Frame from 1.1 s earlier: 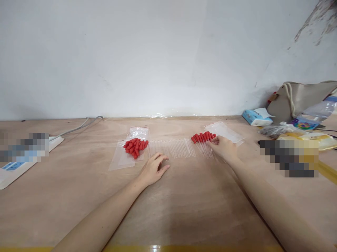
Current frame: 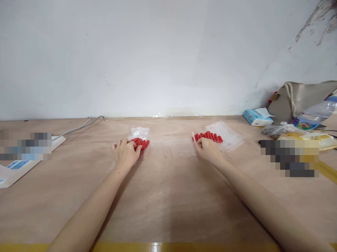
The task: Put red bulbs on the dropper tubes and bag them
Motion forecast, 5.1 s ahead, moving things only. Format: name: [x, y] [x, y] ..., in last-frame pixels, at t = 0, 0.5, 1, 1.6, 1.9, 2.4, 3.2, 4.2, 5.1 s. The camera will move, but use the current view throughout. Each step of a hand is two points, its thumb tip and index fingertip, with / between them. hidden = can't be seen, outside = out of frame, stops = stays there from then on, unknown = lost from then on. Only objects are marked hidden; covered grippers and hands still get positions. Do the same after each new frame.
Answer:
red rubber bulb: [132, 144] [171, 166] [170, 162] [171, 165] [171, 168] [170, 169] [203, 133] hidden hidden
clear dropper tube: [195, 140] [192, 150] [181, 162] [180, 165] [180, 167] [179, 169] [206, 143] hidden hidden
left hand: [140, 145]/[136, 147] [169, 166]/[170, 164] [171, 162]/[174, 162] [174, 167]/[174, 167] [175, 170]/[174, 170] [175, 171]/[173, 172] [170, 167]/[172, 161] [171, 168]/[173, 166] [145, 145]/[143, 145]
right hand: [197, 143]/[198, 147] [196, 155]/[190, 151] [187, 165]/[185, 165] [186, 165]/[184, 167] [184, 166]/[183, 168] [182, 168]/[183, 172] [207, 142]/[206, 142] [195, 145]/[197, 149] [195, 153]/[191, 150]

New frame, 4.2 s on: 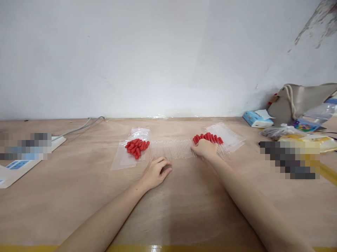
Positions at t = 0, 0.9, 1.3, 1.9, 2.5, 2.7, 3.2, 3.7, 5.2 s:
red rubber bulb: hidden [140, 147] [171, 169] [168, 162] [171, 166] [172, 169] [170, 172] [176, 158] hidden
clear dropper tube: [192, 147] [191, 150] [187, 157] [180, 163] [179, 166] [180, 168] [178, 171] [186, 161] hidden
left hand: [172, 169]/[173, 167] [146, 146]/[143, 146] [171, 171]/[173, 166] [170, 163]/[171, 163] [173, 168]/[175, 168] [174, 170]/[176, 172] [175, 173]/[174, 176] [170, 166]/[171, 156] [157, 153]/[155, 155]
right hand: [195, 146]/[198, 150] [195, 155]/[192, 152] [191, 160]/[190, 159] [185, 166]/[183, 165] [185, 166]/[182, 166] [185, 167]/[182, 168] [182, 170]/[182, 174] [190, 160]/[190, 163] [194, 146]/[196, 150]

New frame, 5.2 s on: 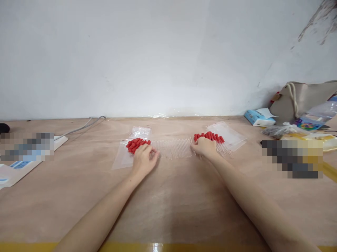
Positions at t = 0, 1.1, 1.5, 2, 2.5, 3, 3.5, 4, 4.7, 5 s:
red rubber bulb: hidden [137, 136] [172, 169] [171, 163] [170, 163] [173, 169] [171, 167] [203, 137] hidden hidden
clear dropper tube: [192, 143] [186, 153] [186, 158] [181, 163] [181, 164] [181, 168] [178, 168] [206, 146] hidden hidden
clear dropper tube: hidden hidden hidden hidden hidden hidden hidden hidden [191, 146] [193, 138]
left hand: [158, 152]/[155, 154] [140, 140]/[139, 138] [170, 172]/[175, 166] [173, 164]/[174, 164] [172, 165]/[175, 164] [176, 170]/[176, 171] [173, 169]/[174, 167] [171, 168]/[174, 165] [171, 169]/[173, 168] [158, 153]/[156, 155]
right hand: [195, 145]/[197, 149] [191, 157]/[187, 154] [192, 160]/[189, 160] [188, 165]/[185, 164] [188, 166]/[184, 166] [187, 167]/[184, 168] [182, 168]/[184, 170] [203, 141]/[206, 149] [193, 144]/[195, 147] [196, 141]/[197, 142]

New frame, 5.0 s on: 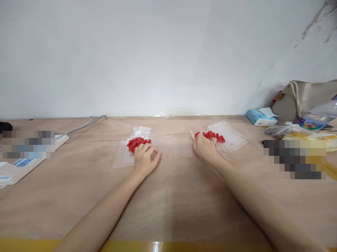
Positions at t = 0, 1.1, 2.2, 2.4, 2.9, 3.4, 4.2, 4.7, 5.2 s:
red rubber bulb: hidden [134, 142] [171, 159] [170, 159] [171, 164] [172, 165] [171, 165] [193, 137] [193, 138]
clear dropper tube: [193, 137] [196, 152] [181, 159] [180, 160] [180, 164] [180, 166] [179, 166] [196, 147] [197, 147]
left hand: [159, 152]/[156, 154] [135, 143]/[133, 144] [171, 160]/[173, 159] [172, 161]/[172, 160] [174, 165]/[174, 166] [175, 167]/[173, 167] [175, 166]/[174, 166] [171, 166]/[174, 161] [172, 166]/[175, 164]
right hand: [197, 140]/[198, 142] [198, 152]/[198, 154] [187, 161]/[183, 159] [186, 164]/[181, 161] [187, 164]/[182, 164] [186, 165]/[185, 167] [183, 166]/[184, 171] [196, 142]/[198, 149] [193, 144]/[195, 147]

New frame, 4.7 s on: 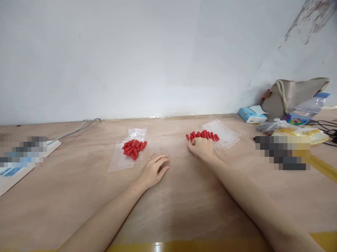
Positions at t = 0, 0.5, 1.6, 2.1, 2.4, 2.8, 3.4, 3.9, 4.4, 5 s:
red rubber bulb: hidden hidden [165, 156] [172, 165] [168, 162] [170, 163] [171, 167] [170, 170] [188, 137] [188, 136]
clear dropper tube: hidden hidden [190, 147] [183, 158] [179, 162] [178, 163] [180, 166] [179, 169] [193, 147] [191, 145]
left hand: [168, 166]/[171, 162] [168, 166]/[171, 164] [160, 157]/[161, 156] [173, 166]/[175, 166] [170, 163]/[172, 162] [171, 165]/[174, 163] [172, 168]/[174, 167] [174, 171]/[175, 170] [171, 169]/[174, 163] [171, 169]/[173, 167]
right hand: [191, 142]/[194, 149] [189, 143]/[191, 147] [194, 150]/[190, 147] [188, 161]/[186, 160] [185, 165]/[183, 165] [185, 165]/[181, 165] [185, 166]/[182, 168] [183, 168]/[180, 169] [193, 145]/[195, 150] [190, 141]/[193, 145]

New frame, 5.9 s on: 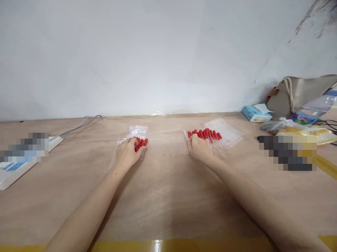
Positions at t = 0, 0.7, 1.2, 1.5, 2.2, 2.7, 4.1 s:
red rubber bulb: hidden [133, 142] [156, 150] [169, 164] [169, 162] [172, 167] [188, 135]
clear dropper tube: [187, 137] [191, 145] [189, 149] [188, 154] [180, 162] [180, 166] [192, 143]
left hand: [144, 146]/[139, 146] [136, 147]/[135, 146] [160, 153]/[159, 151] [169, 166]/[172, 167] [172, 163]/[174, 161] [175, 169]/[176, 170] [170, 166]/[172, 164]
right hand: [190, 141]/[191, 143] [195, 151]/[192, 145] [194, 153]/[191, 152] [193, 157]/[190, 156] [187, 165]/[183, 165] [187, 165]/[183, 167] [195, 140]/[198, 148]

